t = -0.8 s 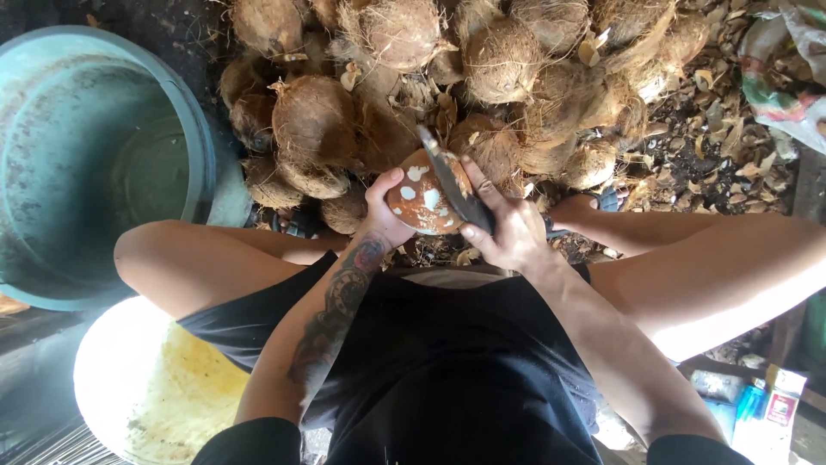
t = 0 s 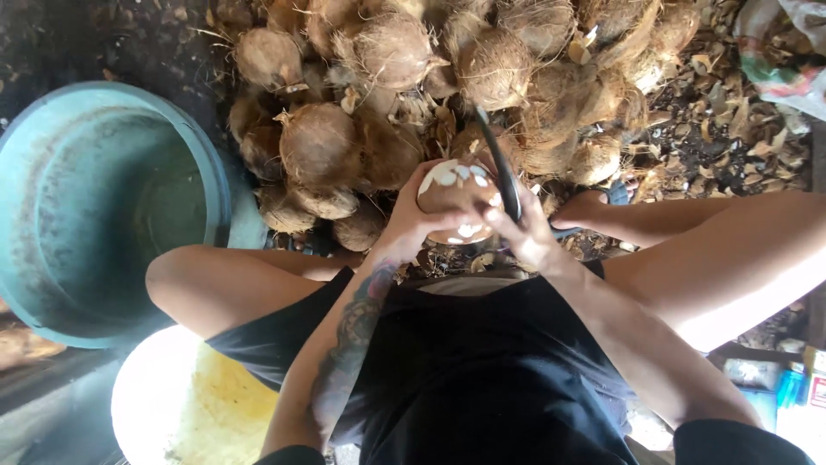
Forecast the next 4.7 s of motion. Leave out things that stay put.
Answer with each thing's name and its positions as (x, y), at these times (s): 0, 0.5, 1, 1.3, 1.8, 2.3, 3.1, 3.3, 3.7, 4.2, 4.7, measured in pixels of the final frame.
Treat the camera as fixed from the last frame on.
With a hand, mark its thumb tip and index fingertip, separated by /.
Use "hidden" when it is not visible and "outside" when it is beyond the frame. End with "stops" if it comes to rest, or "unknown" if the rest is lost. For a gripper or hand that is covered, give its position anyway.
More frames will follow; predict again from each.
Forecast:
shelled brown coconut with white patches: (458, 201) (453, 215) (459, 215) (449, 202) (457, 203) (438, 206) (436, 197) (436, 208) (425, 190) stops
dark-bladed knife: (502, 171) (462, 194) (484, 160) (456, 201) (505, 162) (475, 193) (479, 170) (466, 189) (446, 193) (444, 192) (538, 64)
left hand: (474, 222)/(453, 161) (468, 244)/(459, 178) (471, 250)/(464, 177) (467, 239)/(456, 172) (471, 238)/(458, 164) (443, 222)/(441, 165) (400, 156)/(425, 163) (408, 167)/(434, 170) (393, 171)/(421, 157) (390, 177)/(420, 152) (379, 164)/(412, 160)
right hand: (470, 204)/(477, 162) (464, 234)/(467, 170) (487, 189)/(483, 177) (464, 243)/(469, 175) (506, 159)/(491, 188) (475, 230)/(471, 210) (455, 210)/(461, 194) (451, 230)/(456, 182) (455, 237)/(460, 167) (452, 229)/(456, 166) (526, 89)/(545, 64)

